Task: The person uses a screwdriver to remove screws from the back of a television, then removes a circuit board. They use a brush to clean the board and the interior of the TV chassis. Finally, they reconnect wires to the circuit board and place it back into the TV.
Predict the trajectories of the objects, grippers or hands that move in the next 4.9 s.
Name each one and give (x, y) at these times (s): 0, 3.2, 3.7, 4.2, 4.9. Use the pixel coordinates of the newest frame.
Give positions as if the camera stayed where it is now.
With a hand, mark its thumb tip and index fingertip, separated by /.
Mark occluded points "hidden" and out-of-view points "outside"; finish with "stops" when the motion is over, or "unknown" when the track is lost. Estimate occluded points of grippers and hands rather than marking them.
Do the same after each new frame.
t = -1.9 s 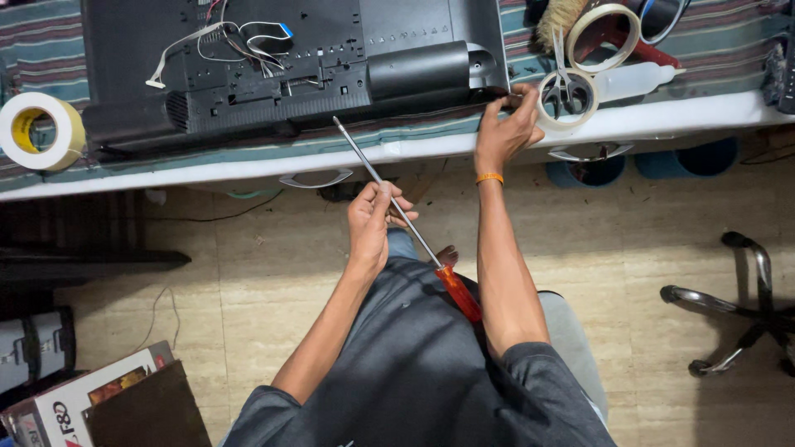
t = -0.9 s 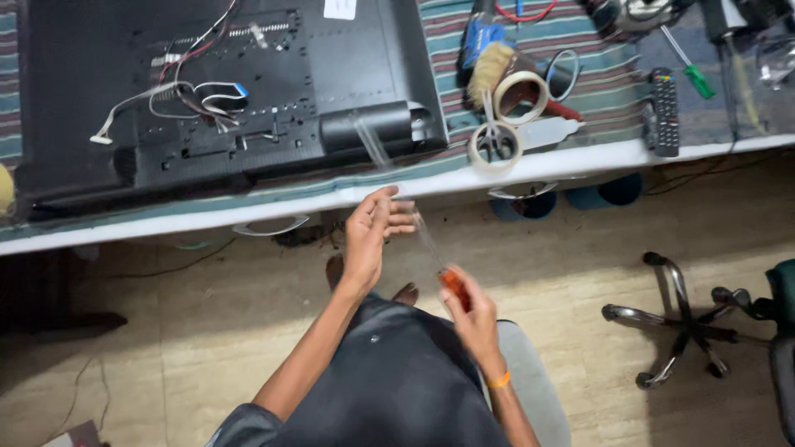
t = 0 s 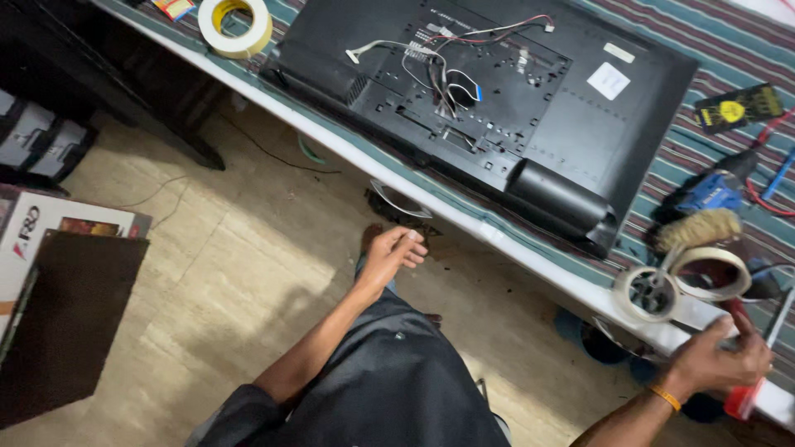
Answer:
long red-handled screwdriver: (770, 338) (768, 307) stops
wide red-handled paintbrush: (708, 248) (708, 248) (708, 248) (713, 266) (725, 149)
right hand: (724, 323)/(739, 318) (549, 179)/(552, 183) (689, 242)/(702, 243) (700, 256)/(725, 253) (728, 173)/(767, 193)

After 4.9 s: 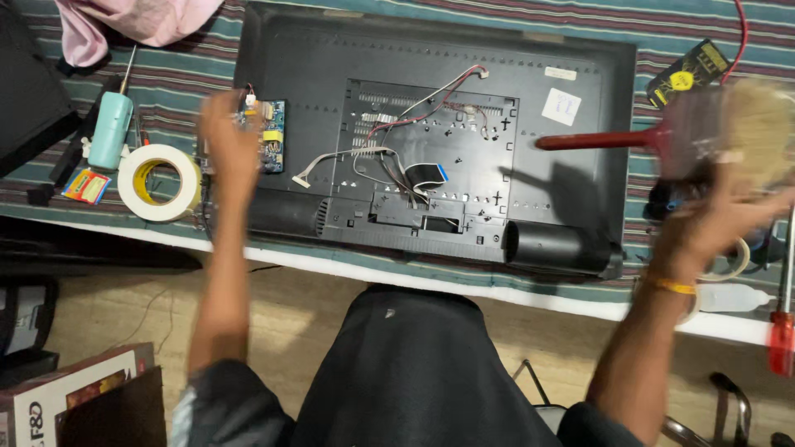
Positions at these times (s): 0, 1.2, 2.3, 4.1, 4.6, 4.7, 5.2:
blue circuit board: (258, 137) (235, 139) (235, 139) (272, 90) (388, 58) (410, 52) (517, 22)
wide red-handled paintbrush: (696, 137) (445, 135) (626, 93) (587, 113) stops
flat ribbon cable with blue tip: (426, 176) (405, 199) (406, 199) (422, 178) stops
left hand: (273, 116)/(250, 101) (416, 227)/(407, 207) (417, 231)/(407, 210) (227, 133)/(236, 46) unknown
right hand: (708, 162)/(749, 167) (455, 147)/(469, 115) (621, 102)/(637, 87) (613, 146)/(614, 140) (597, 158)/(595, 150) (588, 156)/(586, 150) (550, 166)/(548, 141)

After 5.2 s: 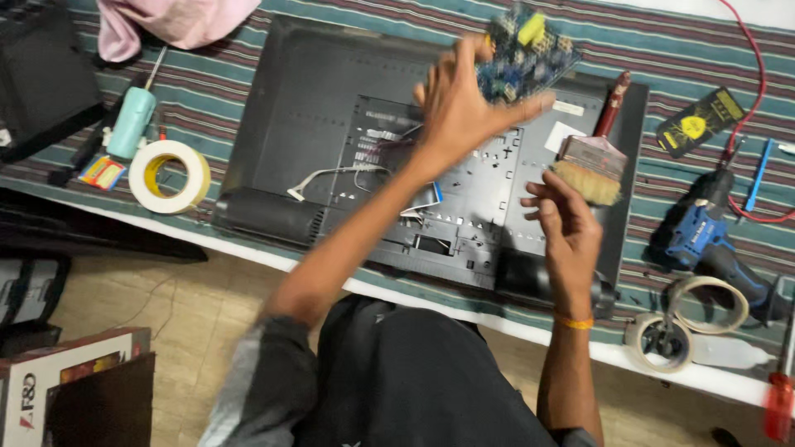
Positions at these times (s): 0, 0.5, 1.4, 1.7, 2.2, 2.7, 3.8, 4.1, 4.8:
blue circuit board: (524, 56) (516, 183) (510, 219) (486, 198) (474, 188) (473, 189) (464, 204) (464, 206) (459, 199)
flat ribbon cable with blue tip: (425, 196) (425, 196) (425, 196) (425, 196) (425, 199) (428, 205) (417, 229) (416, 231) (423, 205)
red and white wire with connector: (429, 125) (429, 125) (449, 120) (438, 119) (427, 125) stops
left hand: (548, 104)/(485, 40) (484, 181)/(475, 167) (477, 132)/(476, 124) (445, 112)/(451, 112) (433, 183)/(425, 165) (436, 236)/(433, 195) (416, 252)/(428, 218) (411, 258)/(426, 224) (408, 224)/(407, 194)
right hand: (547, 199)/(548, 174) (547, 198)/(564, 171) (541, 242)/(553, 213) (516, 223)/(529, 196) (498, 214)/(512, 189) (497, 211)/(510, 188) (492, 228)/(501, 208) (490, 229)/(499, 210) (483, 223)/(494, 203)

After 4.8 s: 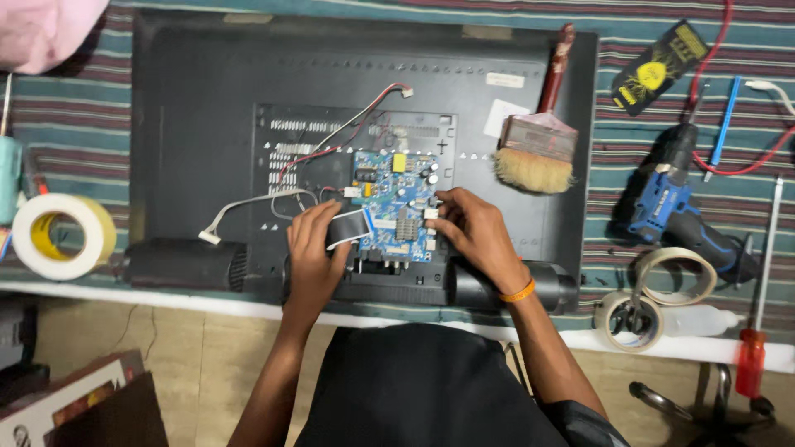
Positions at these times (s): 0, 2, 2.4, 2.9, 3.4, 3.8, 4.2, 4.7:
blue circuit board: (395, 205) (388, 189) stops
pink cloth: (43, 31) (43, 31) (43, 31) (43, 31) (43, 31) outside outside outside
flat ribbon cable with blue tip: (350, 226) (320, 273) (348, 219) stops
left hand: (346, 238)/(337, 207) (318, 275)/(312, 251) (354, 233)/(344, 203) (377, 221)/(347, 171) (83, 241)/(67, 228) (50, 267)/(50, 259) (23, 211)/(12, 200) (67, 223)/(67, 214)
right hand: (429, 223)/(439, 197) outside (556, 24)/(558, 9) (487, 134)/(485, 120) (44, 125)/outside outside (27, 44)/(12, 44) (63, 57)/(53, 55)

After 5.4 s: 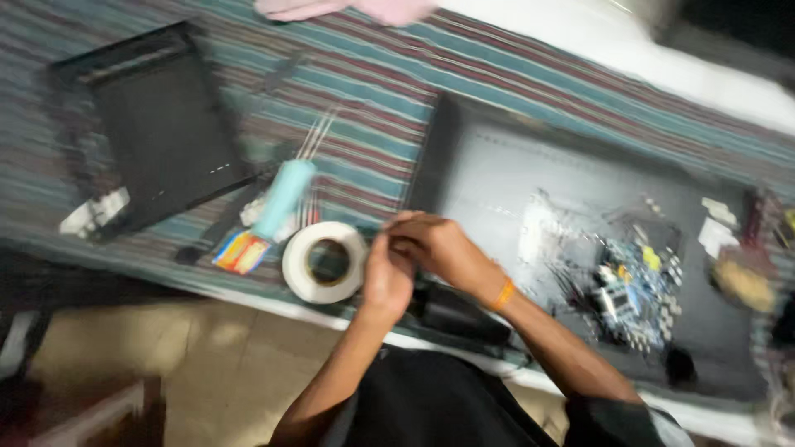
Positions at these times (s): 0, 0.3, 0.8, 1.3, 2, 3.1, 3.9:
left hand: (384, 226)/(404, 216) (446, 259)/(460, 257) (540, 322)/(546, 321) (678, 326)/(670, 328) (661, 295)/(656, 290) (671, 294)/(682, 294) (693, 305)/(695, 306)
right hand: (404, 248)/(395, 233) (511, 292)/(517, 279) (722, 357)/(733, 352) (772, 349)/outside outside outside outside

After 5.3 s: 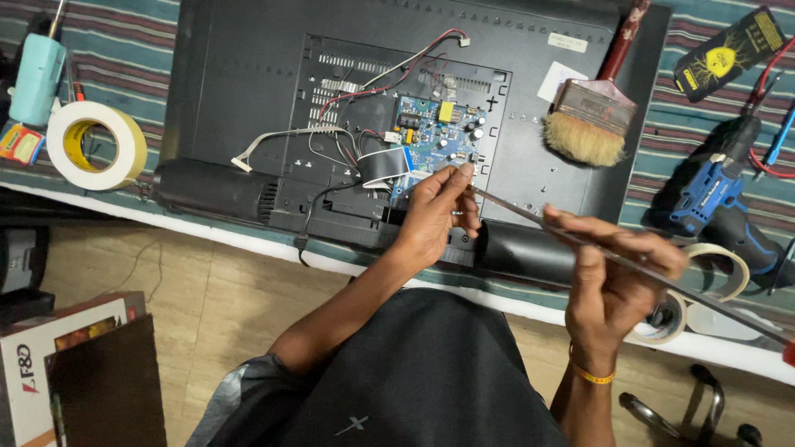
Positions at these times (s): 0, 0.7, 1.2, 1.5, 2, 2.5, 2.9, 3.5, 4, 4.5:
long red-handled screwdriver: (658, 276) (637, 203) (639, 218) (627, 209) (613, 211) (571, 203) (541, 190) (549, 185) (593, 215) (611, 235)
blue circuit board: (437, 143) (438, 157) (439, 163) (438, 164) (442, 165) (445, 162) (451, 160) (442, 153) stops
small metal screw: (472, 185) (498, 158) (501, 168) (499, 165) (481, 171) (409, 197) (393, 191) (411, 182) (435, 183) (440, 191)
left hand: (463, 170)/(470, 191) (415, 149)/(407, 91) (408, 159)/(415, 98) (409, 157)/(414, 102) (410, 161)/(415, 104) (415, 158)/(418, 102) (422, 156)/(425, 98) (420, 114)/(411, 83) (415, 186)/(435, 179) (425, 190)/(440, 190)
right hand: (591, 242)/(623, 244) (644, 209)/(670, 209) (647, 216)/(669, 222) (642, 209)/(634, 204) (615, 202)/(636, 205) (500, 199)/(519, 196) (456, 187)/(476, 180) (499, 179)/(523, 174) (578, 196)/(601, 207) (573, 215)/(601, 228)

